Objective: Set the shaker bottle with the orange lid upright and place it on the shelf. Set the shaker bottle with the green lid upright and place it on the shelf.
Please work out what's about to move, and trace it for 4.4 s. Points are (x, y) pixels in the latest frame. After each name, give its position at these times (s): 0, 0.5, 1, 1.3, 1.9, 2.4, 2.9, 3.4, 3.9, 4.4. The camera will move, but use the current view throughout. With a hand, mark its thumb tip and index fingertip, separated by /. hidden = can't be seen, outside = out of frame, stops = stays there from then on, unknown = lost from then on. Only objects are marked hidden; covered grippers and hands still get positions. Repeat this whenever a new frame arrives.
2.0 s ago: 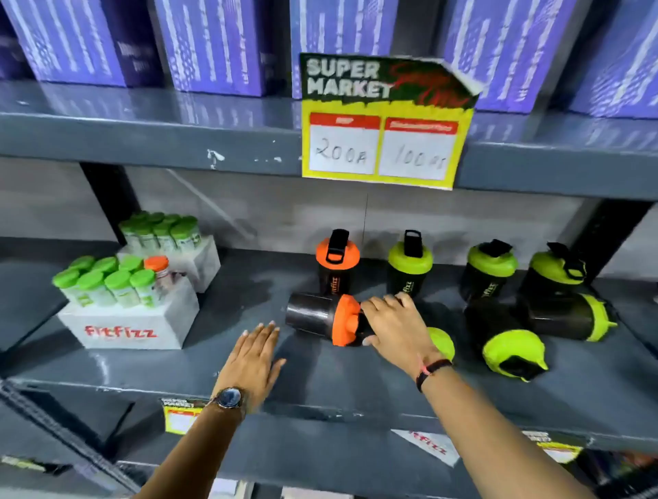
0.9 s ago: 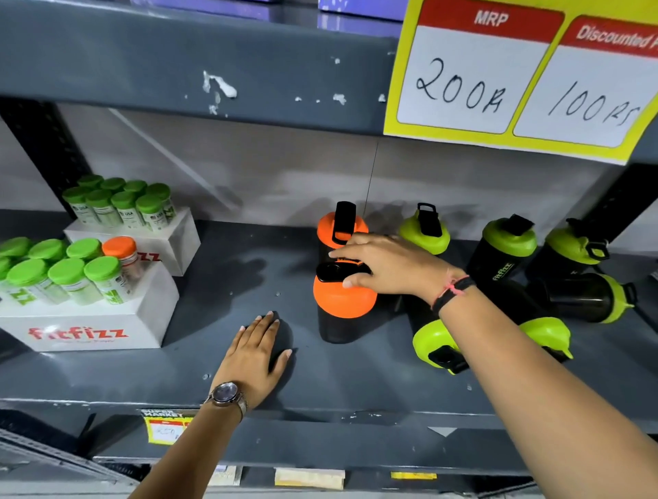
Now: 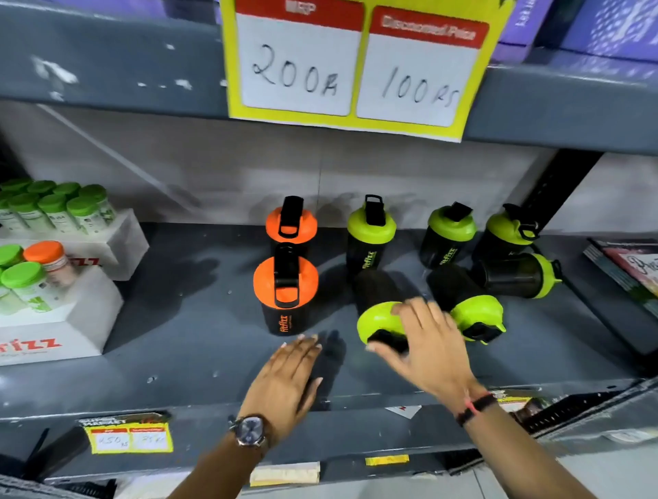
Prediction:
black shaker bottle with green lid: (380, 311) (403, 289) (391, 287) (382, 291) stops
black shaker bottle with green lid: (468, 303) (468, 303) (468, 303) (468, 303) (468, 303) (485, 281) (477, 293) (464, 291) stops
black shaker bottle with green lid: (516, 276) (516, 276) (516, 276) (516, 276) (516, 276) (516, 276) (516, 276) (516, 276) (516, 276) (535, 275)
left hand: (320, 366)/(313, 355) (350, 341)/(340, 310) (349, 342)/(341, 312) (349, 343)/(340, 312) (425, 360)/(418, 339) (431, 339)/(417, 310) (432, 337)/(418, 308) (444, 357)/(430, 330) (521, 356)/(509, 324) (513, 332)/(493, 303)
right hand: (366, 340)/(394, 318) (412, 297)/(415, 270) (387, 270)/(378, 239) (375, 258)/(384, 241) (474, 339)/(493, 319) (499, 284)/(501, 261) (476, 273)/(463, 240) (488, 247)/(497, 231) (560, 308)/(576, 259) (554, 299)/(559, 254)

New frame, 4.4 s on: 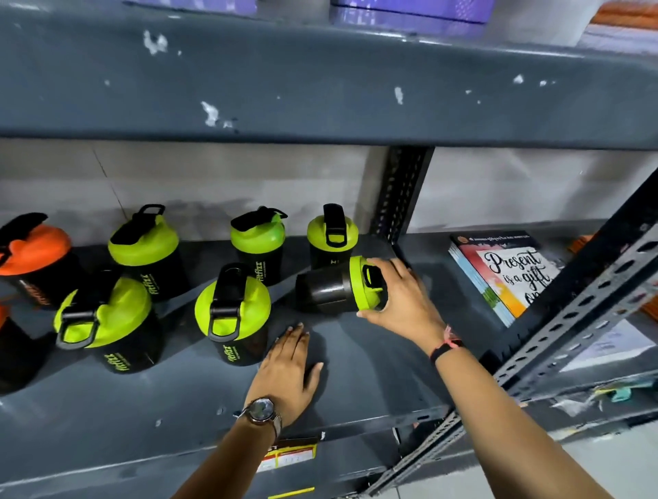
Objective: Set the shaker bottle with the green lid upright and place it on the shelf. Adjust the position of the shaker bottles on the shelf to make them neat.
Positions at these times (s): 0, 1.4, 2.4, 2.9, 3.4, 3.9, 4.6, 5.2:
black shaker bottle with orange lid: (13, 352) (13, 352) (13, 352) (13, 352) (13, 352) (13, 352) outside outside
black shaker bottle with green lid: (111, 323) (111, 323) (111, 323) (111, 323) (111, 323) (111, 323) (115, 323) (98, 354)
black shaker bottle with green lid: (235, 317) (235, 317) (247, 335) stops
black shaker bottle with green lid: (340, 287) (351, 308) (360, 320) stops
left hand: (319, 358)/(305, 323) (305, 388)/(296, 366) (268, 388)/(237, 339) (259, 386)/(232, 347) (259, 387)/(233, 347) (230, 414)/(201, 357) outside outside
right hand: (359, 315)/(368, 261) (391, 266)/(395, 250) (346, 371)/(363, 322) (348, 370)/(362, 325) (348, 371)/(362, 328) (356, 389)/(376, 352) (120, 374)/(156, 321) (113, 407)/(137, 357)

